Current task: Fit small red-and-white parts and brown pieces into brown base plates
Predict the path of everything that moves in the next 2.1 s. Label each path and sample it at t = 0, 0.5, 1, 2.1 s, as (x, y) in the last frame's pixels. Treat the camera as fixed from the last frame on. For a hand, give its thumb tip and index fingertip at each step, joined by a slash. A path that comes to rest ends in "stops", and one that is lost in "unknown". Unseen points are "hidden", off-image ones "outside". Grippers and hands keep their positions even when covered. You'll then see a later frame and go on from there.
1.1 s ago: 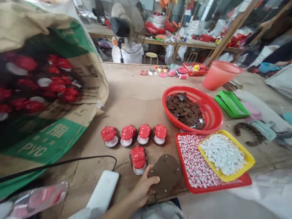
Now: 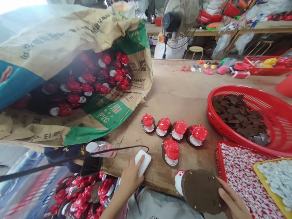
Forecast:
red toy with brown base plate: (201, 190) (198, 177) (195, 161) (203, 184)
white power bank: (135, 173) (138, 172) (127, 153) (127, 153)
left hand: (139, 176)/(143, 156) (139, 174)/(140, 154) (148, 156)/(147, 144) (200, 182)/(204, 165)

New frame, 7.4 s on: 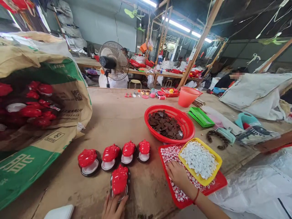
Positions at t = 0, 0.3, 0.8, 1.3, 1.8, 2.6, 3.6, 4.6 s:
red toy with brown base plate: (120, 182) (119, 187) (136, 207) (138, 201) (140, 194) (141, 194) (146, 192) (144, 187)
handful of small red-and-white parts: hidden (174, 162) (147, 174) (148, 172) (154, 184) (149, 190) (151, 193) (149, 189)
left hand: (120, 205)/(128, 197) (122, 208)/(129, 206) (131, 202)/(123, 205) (135, 198)/(127, 202) (133, 196)/(126, 201) (133, 197)/(127, 202) (138, 197)/(132, 199) (135, 191)/(130, 190)
right hand: (168, 166)/(167, 168) (172, 160)/(170, 163) (147, 162)/(148, 172) (148, 162)/(148, 172) (156, 171)/(154, 184) (153, 177)/(153, 189) (164, 175)/(162, 178) (172, 166)/(170, 163)

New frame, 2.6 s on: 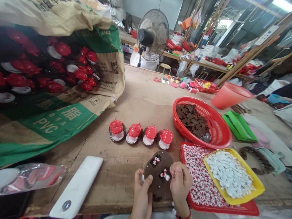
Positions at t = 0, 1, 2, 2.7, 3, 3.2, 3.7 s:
red toy with brown base plate: (160, 174) (164, 174) (160, 168) (162, 174) (160, 178) stops
handful of small red-and-white parts: (170, 175) (168, 177) (165, 172) (166, 179) (164, 183) (163, 186) (162, 185)
small white plastic stick: hidden hidden hidden hidden (179, 176) (165, 188) (162, 185)
left hand: (153, 174)/(145, 174) (157, 175)/(149, 173) (153, 168)/(147, 165) (153, 175)/(146, 173) (151, 178)/(145, 177) stops
right hand: (177, 165)/(174, 175) (190, 169)/(185, 171) (191, 162)/(189, 158) (218, 159)/(215, 161) (187, 175)/(186, 180) (168, 183)/(167, 190) (168, 180)/(165, 181)

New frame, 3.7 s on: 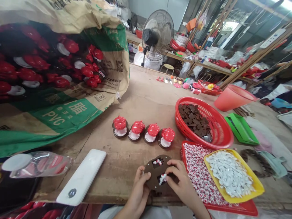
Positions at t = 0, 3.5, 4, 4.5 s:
red toy with brown base plate: (159, 173) (160, 175) (161, 163) hidden
right hand: (168, 175)/(166, 176) (172, 160)/(166, 159) (170, 158)/(164, 158) (184, 118)/(185, 119)

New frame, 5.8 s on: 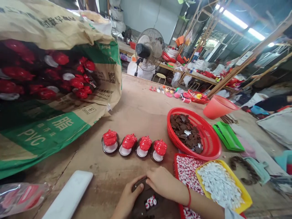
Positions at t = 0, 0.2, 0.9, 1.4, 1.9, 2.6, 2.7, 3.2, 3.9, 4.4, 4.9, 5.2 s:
red toy with brown base plate: (148, 201) (148, 194) (148, 190) (148, 186) (141, 183) (148, 185) (149, 186) (150, 186) (148, 188) (148, 189) (149, 186) (149, 185)
handful of small red-and-white parts: (151, 203) (150, 198) (151, 195) (152, 192) (144, 189) (150, 190) (150, 191) (150, 191) (147, 193) (149, 192) (150, 190) (150, 189)
small brown cover piece: (147, 184) (146, 180) (148, 177) (148, 174) (141, 172) (148, 173) stops
small brown cover piece: hidden hidden (182, 133) (172, 164) (166, 182) (164, 184) (163, 184) (161, 189) (153, 192) (150, 194) (163, 187) (164, 190)
right hand: (148, 178)/(148, 180) (146, 177)/(147, 166) (180, 132)/(181, 132) (175, 160)/(169, 154) (170, 185)/(163, 177) (169, 185)/(162, 178) (168, 185)/(161, 177) (167, 190)/(160, 186) (157, 194)/(152, 192) (156, 195)/(150, 193) (167, 187)/(161, 183) (165, 182)/(163, 189)

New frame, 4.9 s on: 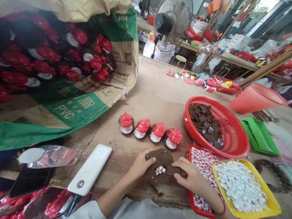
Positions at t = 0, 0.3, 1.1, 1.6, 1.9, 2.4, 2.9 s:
red toy with brown base plate: (160, 167) (160, 166) (158, 163) (149, 154) (155, 160) (158, 166) (158, 164)
handful of small red-and-white parts: (160, 170) (161, 170) (160, 168) (153, 159) (157, 165) hidden hidden
small brown cover piece: (160, 156) (160, 156) (157, 154) (148, 146) (153, 151) (157, 155) (157, 155)
small brown cover piece: (173, 170) (175, 173) (209, 173) (184, 161) (165, 166) (159, 170) (160, 169)
left hand: (155, 159)/(158, 151) (155, 159)/(157, 150) (153, 157)/(154, 149) (146, 153)/(146, 146) (150, 156)/(151, 148) (153, 160)/(155, 152) (154, 160)/(156, 151)
right hand: (177, 171)/(172, 167) (177, 167)/(173, 173) (197, 168)/(198, 174) (191, 163)/(187, 160) (174, 165)/(170, 164) (165, 168)/(159, 171) (165, 166)/(160, 167)

